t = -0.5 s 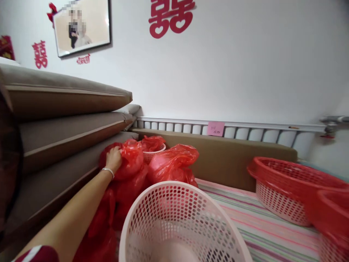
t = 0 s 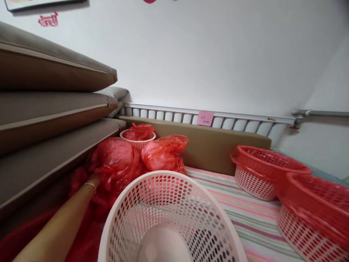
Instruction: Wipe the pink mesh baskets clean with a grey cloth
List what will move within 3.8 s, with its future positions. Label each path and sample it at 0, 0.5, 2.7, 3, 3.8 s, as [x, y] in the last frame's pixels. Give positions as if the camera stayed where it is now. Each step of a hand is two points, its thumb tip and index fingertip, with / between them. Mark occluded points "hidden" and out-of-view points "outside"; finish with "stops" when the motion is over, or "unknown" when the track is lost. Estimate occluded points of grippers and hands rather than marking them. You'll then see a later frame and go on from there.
grey cloth: [210, 246] [210, 246] outside outside hidden
crumpled red plastic bag: [112, 171] [101, 180] stops
left hand: [115, 165]/[113, 162] [92, 183]/[93, 170] unknown

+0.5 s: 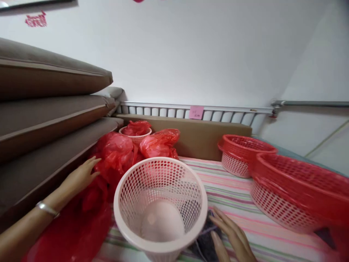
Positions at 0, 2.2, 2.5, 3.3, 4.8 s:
pink mesh basket: [161, 207] outside outside outside hidden
grey cloth: [207, 239] outside outside hidden hidden
left hand: [102, 169]/[101, 160] outside outside outside outside

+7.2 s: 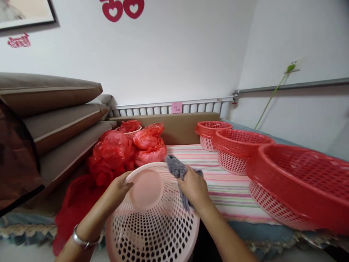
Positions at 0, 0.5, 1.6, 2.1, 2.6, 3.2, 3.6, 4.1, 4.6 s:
pink mesh basket: [152, 213] [157, 222] [154, 213] [149, 222] [157, 216] [165, 200] [173, 184] [169, 176] [169, 177]
grey cloth: [179, 172] [169, 172] [175, 166] [198, 215] [181, 211] [155, 198] [167, 183] [172, 184] [159, 197]
left hand: [136, 182]/[141, 173] [141, 188]/[149, 173] [140, 177]/[144, 169] [134, 190]/[137, 179] [132, 194]/[134, 182] [134, 201]/[133, 191] [147, 181]/[148, 176] [149, 183]/[152, 185] [148, 181]/[152, 183]
right hand: [179, 176]/[179, 171] [176, 178]/[172, 172] [175, 170]/[176, 164] [191, 211]/[193, 207] [177, 222]/[175, 199] [163, 226]/[159, 207] [162, 194]/[162, 178] [169, 176]/[172, 171] [160, 194]/[162, 186]

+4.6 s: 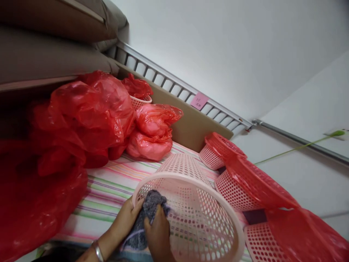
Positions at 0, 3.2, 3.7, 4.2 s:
pink mesh basket: [187, 207] [176, 192] [185, 203] [182, 197]
grey cloth: [148, 217] [149, 202] [157, 207] hidden
left hand: [146, 196]/[150, 197] [137, 199]/[142, 195] [146, 213]/[147, 215] [145, 209]/[147, 211]
right hand: [151, 213]/[156, 199] [155, 192]/[156, 182] [163, 186]/[163, 179] unknown

